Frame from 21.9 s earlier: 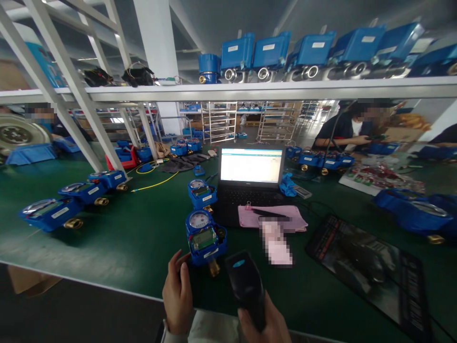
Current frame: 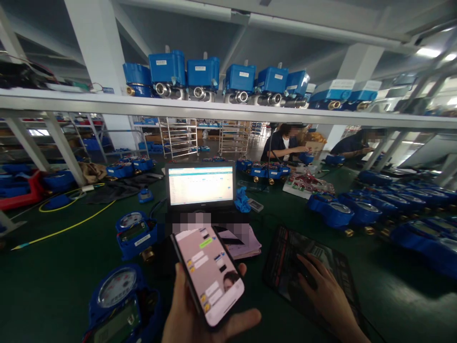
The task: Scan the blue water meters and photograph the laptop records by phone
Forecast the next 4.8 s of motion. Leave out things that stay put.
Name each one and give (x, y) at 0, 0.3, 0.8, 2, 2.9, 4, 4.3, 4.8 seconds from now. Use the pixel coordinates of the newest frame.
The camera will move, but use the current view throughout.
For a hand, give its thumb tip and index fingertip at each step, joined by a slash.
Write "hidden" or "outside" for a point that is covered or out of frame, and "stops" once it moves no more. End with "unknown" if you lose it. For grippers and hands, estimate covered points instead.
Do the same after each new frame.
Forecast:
smartphone: (208, 271) (239, 231) (235, 232) (234, 238) stops
left hand: (184, 261)/(215, 251) (229, 230)/(243, 228) (227, 245)/(238, 227) (217, 235)/(244, 238) (218, 236)/(236, 237) (225, 246)/(231, 234) (228, 246)/(232, 234) (230, 249)/(230, 233)
right hand: (301, 271)/(298, 255) (301, 271)/(298, 255) (299, 270)/(299, 251) (293, 261)/(292, 246) (235, 235)/(229, 215) (253, 255)/(248, 229) stops

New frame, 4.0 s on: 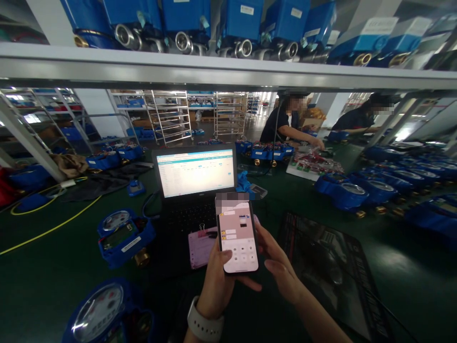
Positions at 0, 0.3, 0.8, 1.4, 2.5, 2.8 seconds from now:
smartphone: (237, 234) (237, 235) (238, 236) (233, 214) stops
left hand: (230, 248)/(236, 230) (234, 248)/(237, 230) (237, 253)/(234, 229) (242, 231)/(233, 217) (247, 233)/(231, 212) (247, 233)/(228, 208)
right hand: (266, 258)/(256, 224) (264, 259)/(256, 224) (267, 259)/(256, 223) (258, 242)/(234, 244) (215, 271)/(222, 302) (216, 272)/(222, 302)

